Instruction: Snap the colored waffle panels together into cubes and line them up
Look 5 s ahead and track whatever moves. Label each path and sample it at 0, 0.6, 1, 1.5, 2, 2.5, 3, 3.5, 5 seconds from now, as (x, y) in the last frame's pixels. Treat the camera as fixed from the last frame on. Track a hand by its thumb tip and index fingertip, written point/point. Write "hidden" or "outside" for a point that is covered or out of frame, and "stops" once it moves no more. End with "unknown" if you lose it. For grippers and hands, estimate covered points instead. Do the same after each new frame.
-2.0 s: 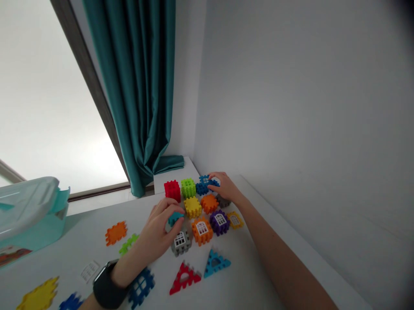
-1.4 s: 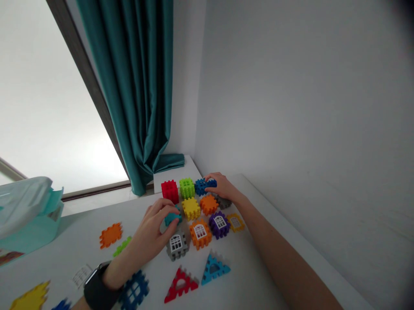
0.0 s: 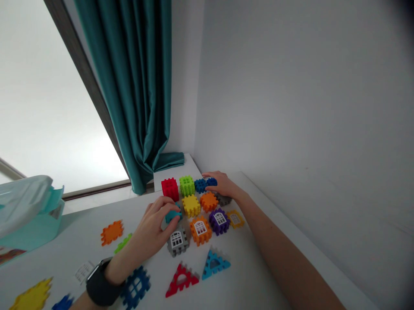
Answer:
lime green window panel: (123, 243) (123, 243) (123, 243) (123, 243) (123, 243) (123, 243) (119, 254) (101, 277) outside
left hand: (177, 216)/(180, 213) (177, 217)/(180, 214) (176, 217)/(180, 214) (167, 222)/(170, 217) (129, 232)/(133, 226) (72, 279)/(82, 267) (38, 309)/(50, 294) outside/(54, 292) outside/(73, 301)
right hand: (206, 189)/(202, 177) (207, 188)/(205, 184) (209, 187)/(206, 182) (202, 194)/(198, 189) (180, 214)/(174, 206) (115, 263)/(109, 254) (119, 264)/(117, 242) (110, 284)/(101, 261) outside/(62, 296)

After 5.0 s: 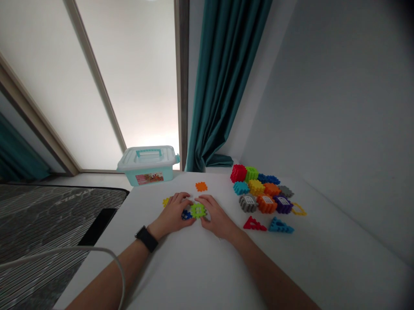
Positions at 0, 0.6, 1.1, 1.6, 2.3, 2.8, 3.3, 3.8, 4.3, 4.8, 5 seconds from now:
lime green window panel: (198, 210) (198, 204) (197, 204) (196, 204) (196, 207) (195, 206) (194, 210) (196, 205) (198, 202) (192, 197) (193, 206)
left hand: (192, 220)/(194, 208) (190, 211)/(193, 199) (190, 211)/(193, 198) (189, 211)/(192, 199) (190, 210)/(193, 208) (188, 200)/(188, 205) (188, 201)/(188, 207) (189, 208)/(190, 198) (189, 208)/(191, 206) (183, 198)/(184, 200) (185, 202)/(186, 205)
right hand: (205, 219)/(194, 200) (202, 213)/(200, 195) (203, 214)/(201, 196) (202, 213)/(200, 195) (204, 209)/(200, 208) (203, 211)/(199, 198) (199, 219)/(196, 201) (201, 214)/(199, 199) (202, 211)/(204, 199) (203, 212)/(201, 194) (201, 216)/(199, 196)

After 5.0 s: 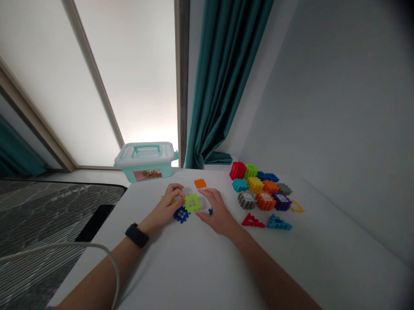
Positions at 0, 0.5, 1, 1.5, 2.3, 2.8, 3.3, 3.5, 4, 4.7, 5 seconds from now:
lime green window panel: (191, 202) (194, 207) (196, 204) (196, 202) (205, 194) (231, 183) (252, 175) (257, 171) (255, 166) (252, 167) (251, 167)
left hand: (183, 198)/(184, 202) (186, 201)/(187, 205) (189, 212)/(191, 199) (192, 211)/(191, 198) (198, 203)/(200, 186) (225, 193)/(226, 178) (239, 180)/(241, 173) (235, 177)/(237, 175) (236, 178)/(238, 176) stops
right hand: (199, 213)/(197, 192) (197, 218)/(194, 199) (198, 213)/(196, 196) (198, 211)/(196, 192) (206, 202)/(207, 186) (233, 192)/(235, 177) (254, 183)/(254, 177) (259, 178)/(259, 174) (258, 171)/(258, 168) (254, 171)/(255, 169) (254, 171)/(254, 169)

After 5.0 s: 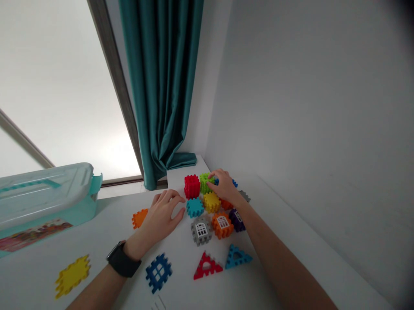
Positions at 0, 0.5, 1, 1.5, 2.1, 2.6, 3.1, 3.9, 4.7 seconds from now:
yellow waffle panel: (72, 276) (72, 276) (72, 276) (72, 276) (72, 276) (74, 273) (76, 271) (111, 269) (112, 275)
left hand: (183, 208)/(186, 204) (183, 209)/(186, 204) (183, 210)/(187, 205) (182, 213)/(186, 206) (152, 223)/(158, 217) (96, 256)/(105, 247) (68, 292)/(82, 266) (104, 288)/(106, 270) (91, 301)/(97, 295)
right hand: (209, 183)/(209, 180) (210, 184)/(209, 181) (210, 183)/(210, 179) (206, 186)/(204, 178) (178, 206)/(175, 191) (137, 236)/(135, 224) (122, 271)/(120, 262) (133, 264)/(127, 258) (120, 283)/(119, 282)

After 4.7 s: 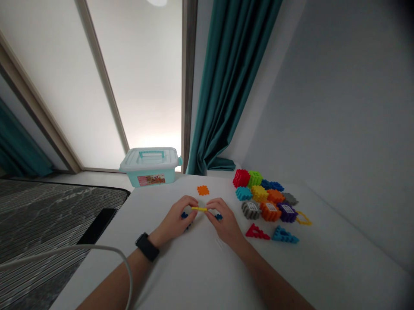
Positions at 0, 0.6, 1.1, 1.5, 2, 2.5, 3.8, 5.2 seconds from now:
left hand: (196, 213)/(198, 211) (198, 219)/(200, 201) (197, 218)/(198, 202) (199, 220)/(199, 205) (196, 217)/(196, 211) (191, 215)/(197, 210) (192, 222)/(199, 206) (196, 221)/(198, 208)
right hand: (207, 212)/(205, 212) (208, 206)/(208, 207) (206, 218)/(204, 199) (206, 221)/(204, 203) (206, 220)/(207, 203) (206, 225)/(202, 203) (207, 223)/(204, 207) (207, 224)/(205, 207)

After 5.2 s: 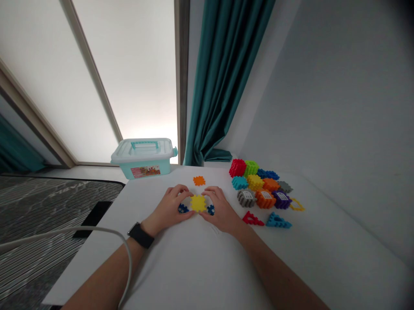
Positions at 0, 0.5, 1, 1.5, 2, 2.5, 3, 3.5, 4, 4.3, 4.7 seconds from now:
yellow waffle panel: (198, 203) (198, 202) (199, 200) (202, 198) (208, 194) (233, 187) (259, 177) stops
left hand: (192, 210)/(194, 198) (191, 211)/(193, 196) (193, 210)/(194, 194) (197, 207)/(197, 193) (203, 203)/(203, 187) (226, 196)/(226, 183) (237, 189)/(239, 179) (233, 197)/(233, 193) stops
right hand: (202, 213)/(200, 196) (202, 209)/(199, 194) (202, 208)/(199, 193) (202, 206)/(202, 187) (208, 202)/(209, 185) (233, 195)/(235, 188) (261, 185)/(262, 179) stops

